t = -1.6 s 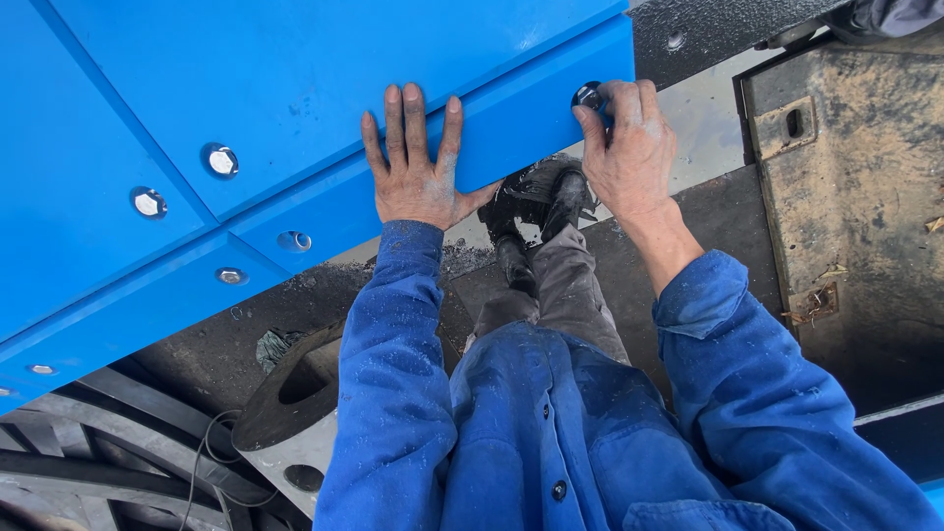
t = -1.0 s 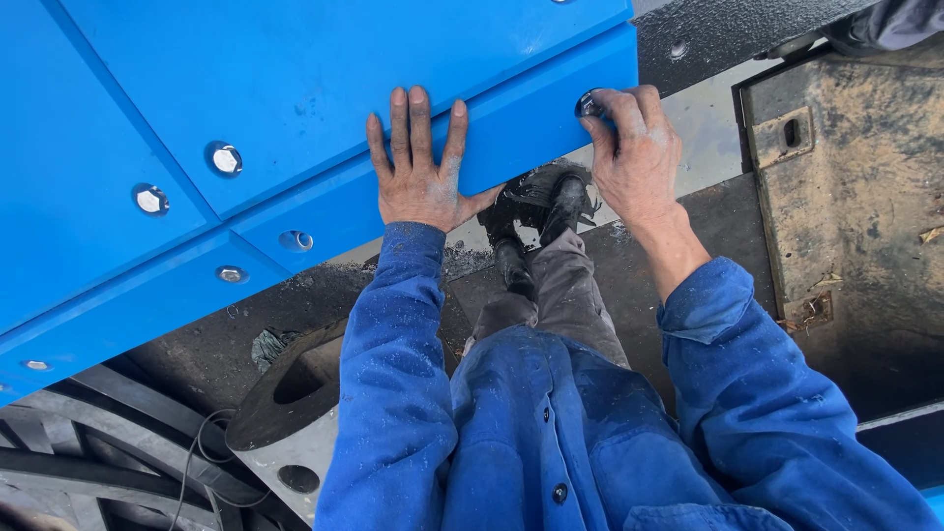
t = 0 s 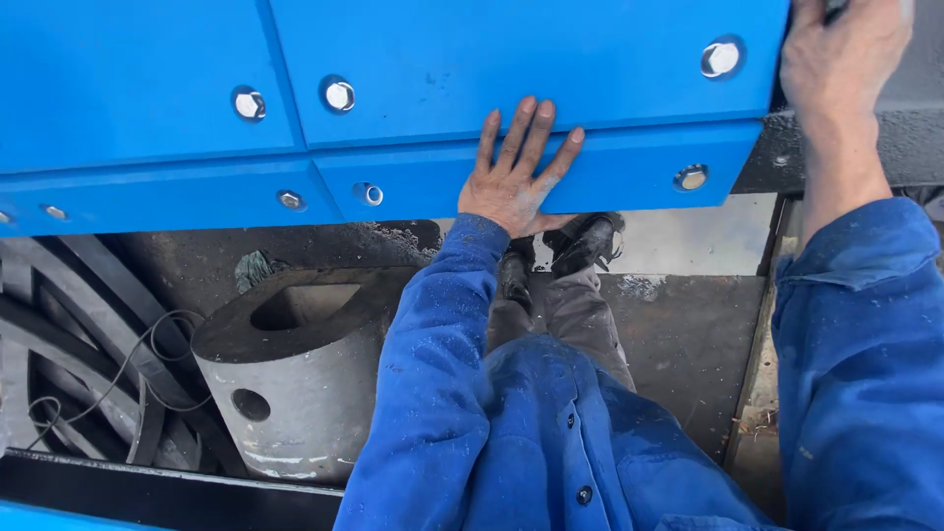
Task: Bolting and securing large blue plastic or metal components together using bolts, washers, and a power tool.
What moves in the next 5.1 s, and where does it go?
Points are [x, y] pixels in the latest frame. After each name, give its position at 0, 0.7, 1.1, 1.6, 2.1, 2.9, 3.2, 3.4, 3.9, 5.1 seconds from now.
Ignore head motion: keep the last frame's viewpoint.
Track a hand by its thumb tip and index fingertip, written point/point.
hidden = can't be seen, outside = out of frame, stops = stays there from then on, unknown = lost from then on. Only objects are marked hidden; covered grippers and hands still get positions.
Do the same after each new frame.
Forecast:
silver hex bolt: hidden [541, 331] [433, 341] [369, 221] [347, 199] [346, 194] [350, 192] stops
left hand: [571, 226]/[581, 135] [498, 238]/[508, 154] [342, 241]/[312, 154] [346, 228]/[318, 147] [353, 229]/[320, 150] [352, 230]/[321, 150] [352, 227]/[320, 149] [351, 227]/[319, 150] [356, 224]/[315, 147] [358, 225]/[306, 147]

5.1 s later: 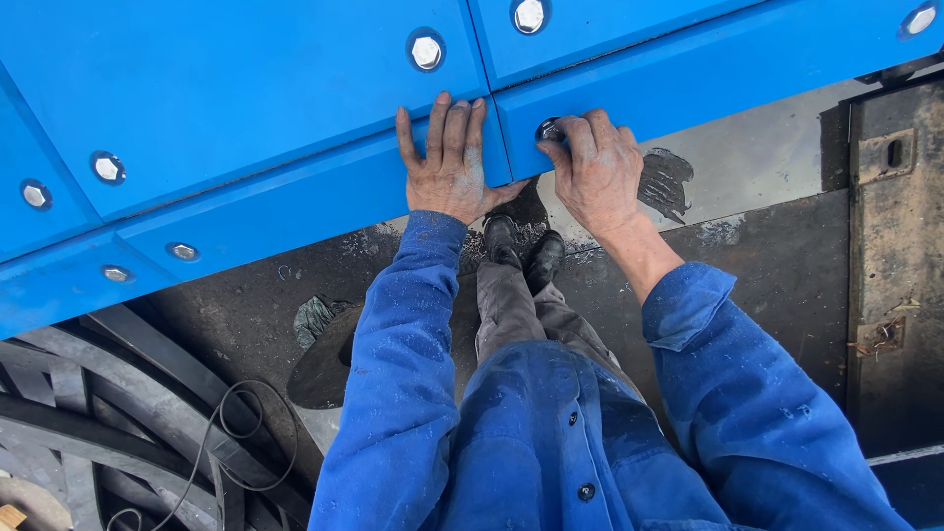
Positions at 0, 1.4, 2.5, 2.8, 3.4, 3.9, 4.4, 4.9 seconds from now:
left hand: [531, 187]/[478, 104] [525, 180]/[478, 108] [400, 152]/[328, 126] [360, 152]/[301, 131] [361, 156]/[298, 131] [372, 156]/[311, 123] [298, 276]/[249, 251] [203, 285]/[193, 276]
right hand: [542, 150]/[554, 130] [549, 146]/[562, 123] [540, 150]/[557, 134] [455, 188]/[475, 175] [435, 185]/[462, 173] [435, 167]/[464, 164] [436, 190]/[448, 174] [445, 177]/[467, 171]

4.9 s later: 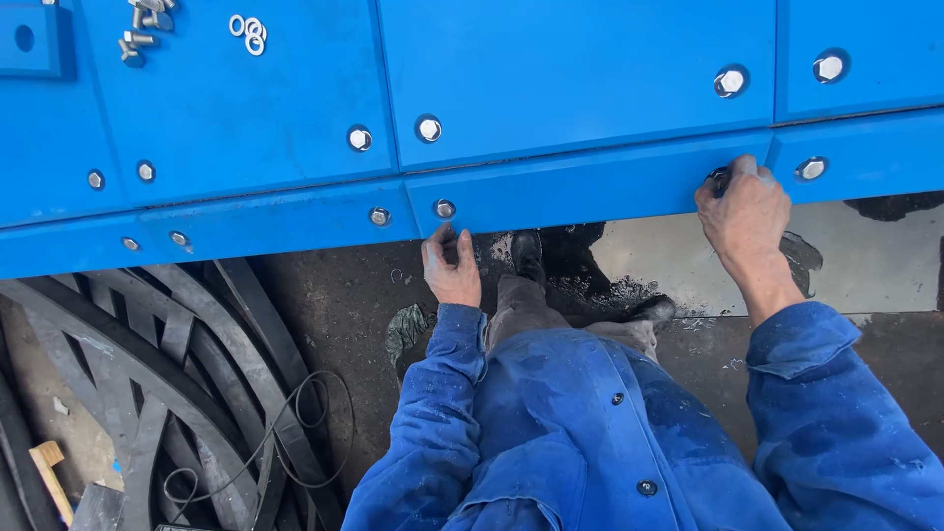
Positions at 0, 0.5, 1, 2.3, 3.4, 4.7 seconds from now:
silver hex bolt: [718, 180] [720, 183] [718, 173] [729, 161] [732, 160] [739, 161]
left hand: [463, 234]/[446, 227] [483, 234]/[450, 211] [557, 232]/[556, 167] [590, 219]/[594, 138] [606, 222]/[641, 130] [609, 223]/[642, 129]
right hand: [713, 182]/[735, 180] [712, 185]/[732, 182] [707, 182]/[727, 169] [716, 178]/[732, 161] [729, 152]/[748, 165] [731, 178]/[741, 158]

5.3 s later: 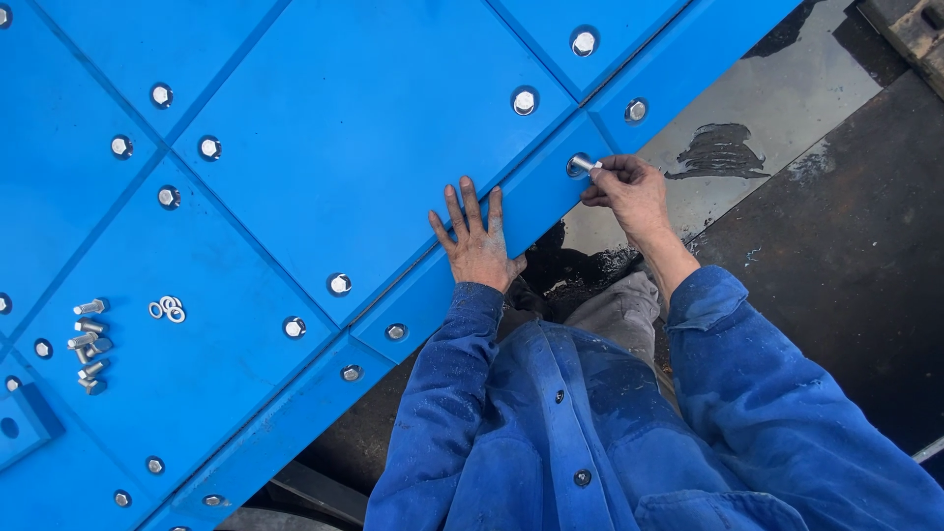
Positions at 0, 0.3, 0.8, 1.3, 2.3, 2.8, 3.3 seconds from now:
silver hex bolt: [586, 165] [515, 149] [481, 110] [481, 110] [481, 110] hidden hidden
metal washer: hidden hidden [575, 161] [540, 191] [385, 157] hidden hidden
left hand: [528, 264]/[496, 186] [527, 264]/[495, 188] [529, 262]/[495, 185] [534, 249]/[500, 200] [418, 183]/[388, 173] [876, 241]/[876, 224] outside
right hand: [596, 167]/[597, 164] [533, 158]/[537, 146] [565, 183]/[575, 164] [539, 201]/[542, 194] [725, 295]/[733, 281] [901, 368]/[898, 365] [916, 407]/[900, 410]

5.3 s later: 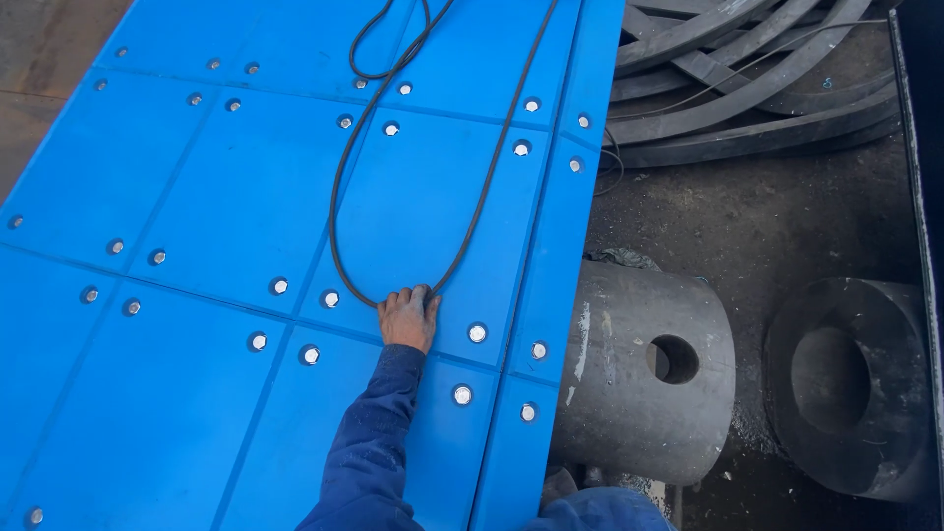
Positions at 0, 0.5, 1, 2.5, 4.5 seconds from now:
black power cable: [406, 304] [426, 514] [396, 339] [303, 237] [369, 479]
electric die grinder: hidden hidden hidden [483, 25] [508, 227]
left hand: [437, 299]/[424, 287] [459, 495]/[451, 474] [450, 389]/[436, 377] [284, 393]/[271, 394] outside/[486, 529]

